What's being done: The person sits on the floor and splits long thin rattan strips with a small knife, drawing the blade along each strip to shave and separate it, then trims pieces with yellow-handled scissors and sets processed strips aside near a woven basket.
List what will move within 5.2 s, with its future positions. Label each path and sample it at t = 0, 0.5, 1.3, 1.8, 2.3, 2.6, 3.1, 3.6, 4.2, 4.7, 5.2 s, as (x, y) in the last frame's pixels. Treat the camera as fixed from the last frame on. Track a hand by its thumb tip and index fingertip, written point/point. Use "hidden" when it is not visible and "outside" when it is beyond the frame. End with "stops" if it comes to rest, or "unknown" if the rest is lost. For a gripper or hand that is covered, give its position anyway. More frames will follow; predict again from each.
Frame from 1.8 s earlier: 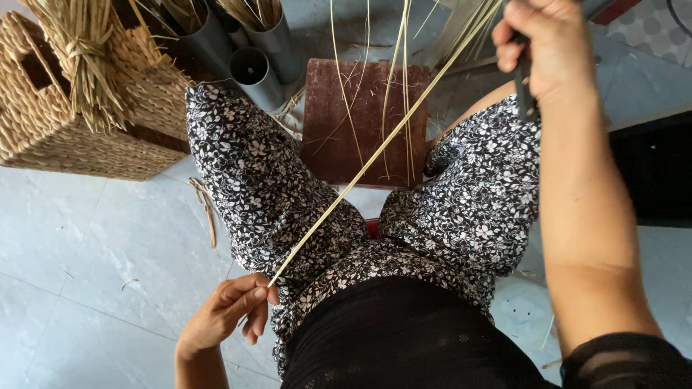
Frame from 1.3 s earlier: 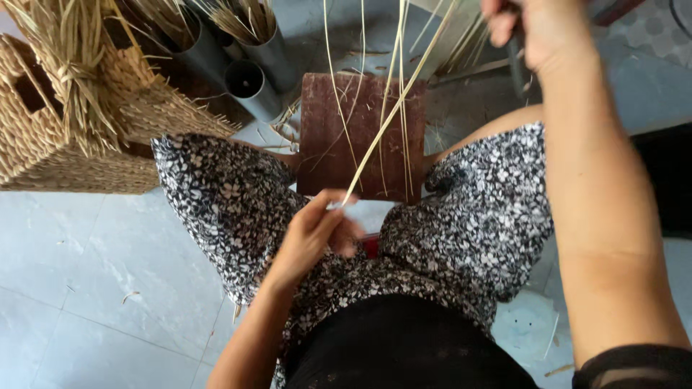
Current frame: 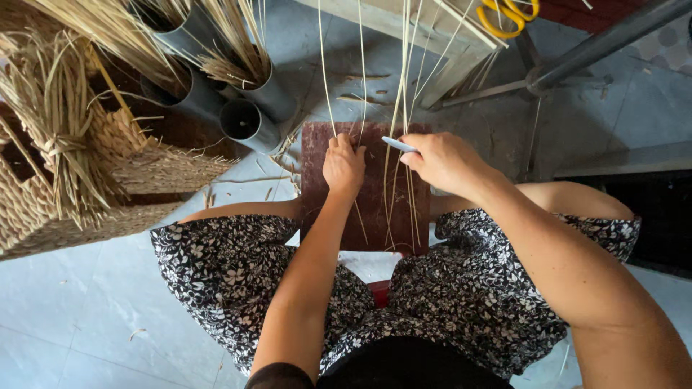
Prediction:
small black-handled knife: (416, 151) (424, 139) (433, 153) (422, 159) (397, 182) (406, 178) (418, 170) (595, 80) (441, 147) (556, 87) (636, 87)
long thin rattan strip: (364, 92) (363, 92) (386, 98) (395, 97) (355, 91) (381, 80) (408, 75) (357, 79) (443, 69) (461, 96) (357, 99)
left hand: (364, 145)/(352, 141) (367, 141)/(365, 133) (376, 140)/(389, 134) (370, 182)/(382, 171) (344, 167)/(357, 162) (340, 167)/(354, 162) (340, 167)/(352, 164) (322, 171)/(333, 168) (344, 192)/(353, 189) (309, 206)/(317, 204) (300, 189)/(308, 186)
right hand: (404, 159)/(401, 146) (412, 148)/(404, 131) (412, 130)/(390, 105) (399, 139)/(372, 102) (376, 173)/(346, 125) (386, 164)/(357, 126) (401, 154)/(376, 123) (626, 13)/(618, 9) (423, 119)/(405, 97) (556, 48)/(544, 29) (651, 39)/(649, 34)

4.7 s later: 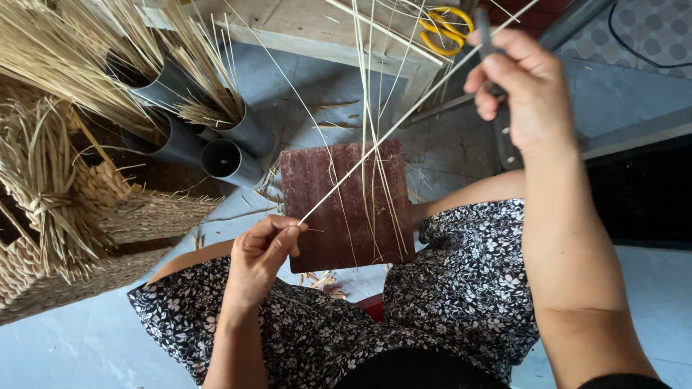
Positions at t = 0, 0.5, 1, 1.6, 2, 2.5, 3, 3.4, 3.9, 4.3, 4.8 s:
small black-handled knife: (498, 90) (567, 81) (376, 188) (370, 181) (367, 187) (362, 204) (395, 173) (373, 189) (397, 155) (364, 206) (366, 203)
long thin rattan strip: (416, 108) (326, 123) (349, 128) (352, 125) (352, 123) (345, 128) (362, 137) (357, 136) (362, 137) (347, 135) (350, 136)
left hand: (294, 229)/(302, 226) (284, 214)/(291, 210) (325, 208)/(332, 202) (325, 210)/(336, 212) (329, 206)/(341, 205) (329, 212)/(339, 214) (334, 212)/(344, 212) (331, 216)/(341, 215) (329, 216)/(340, 218) stops
right hand: (490, 57)/(477, 43) (569, 40)/(565, 36) (354, 175)/(332, 163) (351, 180)/(333, 168) (352, 180)/(334, 168) (345, 203)/(326, 194) (369, 156)/(350, 144) (353, 191)/(335, 182) (374, 145)/(354, 133) (346, 207)/(324, 197) (349, 207)/(327, 195)

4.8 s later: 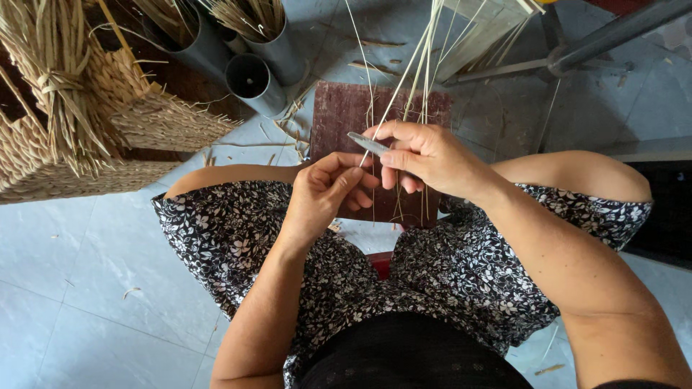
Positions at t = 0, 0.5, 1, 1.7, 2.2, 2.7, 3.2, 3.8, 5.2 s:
small black-handled knife: (402, 158) (401, 150) (439, 135) (461, 106) (409, 134) (483, 76) (599, 8) (612, 23) (453, 98)
long thin rattan strip: (404, 78) (397, 77) (410, 76) (412, 102) (365, 129) (364, 149) (365, 160) (387, 102) hidden
long thin rattan strip: (368, 73) (368, 73) (368, 73) (368, 73) (368, 73) (368, 73) (368, 73) (368, 73) (367, 59)
left hand: (357, 168)/(367, 163) (355, 169)/(363, 171) (349, 170)/(356, 171) (347, 200)/(352, 191) (355, 155)/(367, 154) (296, 230)/(311, 229) (287, 238)/(301, 240) (382, 122)/(392, 118) (361, 95)/(368, 86)
right hand: (384, 158)/(362, 140) (382, 147)/(362, 129) (411, 119)/(389, 92) (439, 82)/(420, 63) (386, 126)/(366, 112) (469, 48)/(453, 26) outside outside (430, 84)/(404, 65)

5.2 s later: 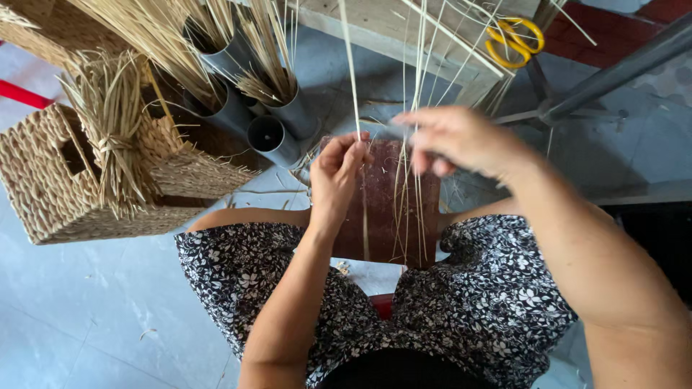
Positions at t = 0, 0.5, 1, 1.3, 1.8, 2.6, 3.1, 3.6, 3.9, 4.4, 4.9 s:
small black-handled knife: (438, 148) (418, 161) (548, 90) (604, 65) (562, 79) (404, 270) (526, 191) (446, 255) (388, 301) (425, 264) (569, 215)
long thin rattan strip: (357, 119) (376, 145) (416, 138) (427, 143) (340, 133) (380, 246) (374, 251) (285, 276) (344, 266) (384, 256) (294, 267)
left hand: (359, 147)/(366, 139) (359, 192)/(368, 192) (329, 224)/(338, 223) (324, 224)/(332, 225) (329, 199)/(337, 194) (357, 278)/(359, 265) (286, 329)/(289, 320) (262, 315)/(271, 309) (314, 312)/(321, 303) (289, 338)/(295, 330) (228, 339)/(238, 333)
right hand: (415, 137)/(394, 122) (396, 140)/(378, 128) (535, 42)/(521, 24) (610, 28)/(604, 10) (553, 41)/(539, 34) (387, 252)/(369, 237) (533, 157)/(523, 146) (579, 166)/(580, 145) (377, 298)/(357, 265) (412, 245)/(396, 225) (588, 182)/(586, 155)

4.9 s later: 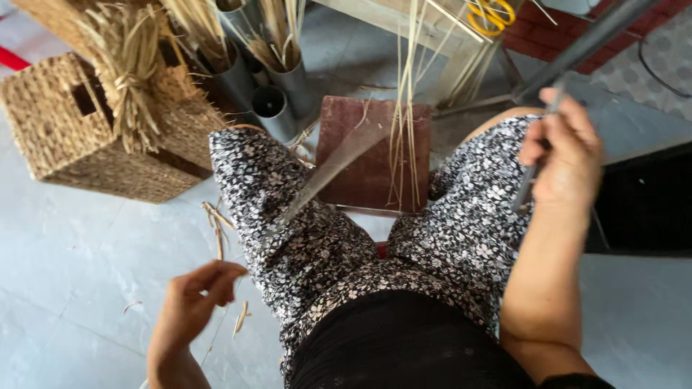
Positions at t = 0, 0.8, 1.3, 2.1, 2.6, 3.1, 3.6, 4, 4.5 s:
small black-handled knife: (541, 146) (391, 249) (401, 210) (395, 202) (452, 172) (434, 200) (398, 206) (503, 144) (393, 224)
long thin rattan strip: (297, 203) (314, 176) (380, 179) (399, 165) (371, 193) (367, 155) (410, 148) (375, 160) (386, 155)
left hand: (230, 273)/(240, 269) (242, 205)/(243, 202) (321, 226)/(331, 214) (328, 239)/(334, 234) (306, 250)/(311, 245) (316, 229)/(326, 224) (331, 233)/(336, 228) (321, 233)/(328, 230) (337, 225)/(341, 221)
right hand: (555, 112)/(552, 92) (376, 244)/(351, 221) (388, 192)/(369, 176) (385, 191)/(370, 179) (443, 150)/(430, 137) (424, 179)/(408, 154) (387, 189)/(369, 183) (507, 112)/(505, 87) (379, 220)/(361, 185)

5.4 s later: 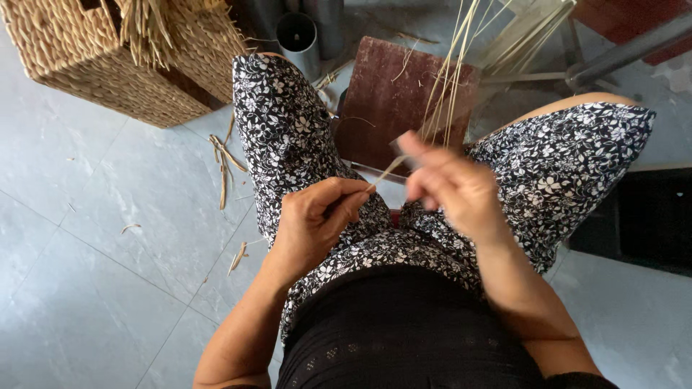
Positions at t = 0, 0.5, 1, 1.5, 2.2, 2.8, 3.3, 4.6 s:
small black-handled knife: (432, 184) (419, 194) (407, 192) (440, 168) (481, 168) (448, 163) (460, 175) (550, 141)
long thin rattan strip: (416, 146) (446, 121) (426, 131) (370, 184) (344, 168) (362, 186) (361, 171) (332, 166)
left hand: (361, 197)/(365, 189) (361, 188)/(363, 178) (358, 184)/(363, 173) (341, 206)/(350, 208) (321, 195)/(332, 196) (338, 203)/(347, 205) (346, 189)/(353, 190) (311, 194)/(321, 195)
right hand: (424, 172)/(415, 149) (410, 180)/(393, 149) (390, 186)/(376, 160) (430, 148)/(414, 131) (476, 142)/(469, 110) (440, 140)/(424, 131) (457, 157)/(442, 131) (550, 112)/(544, 90)

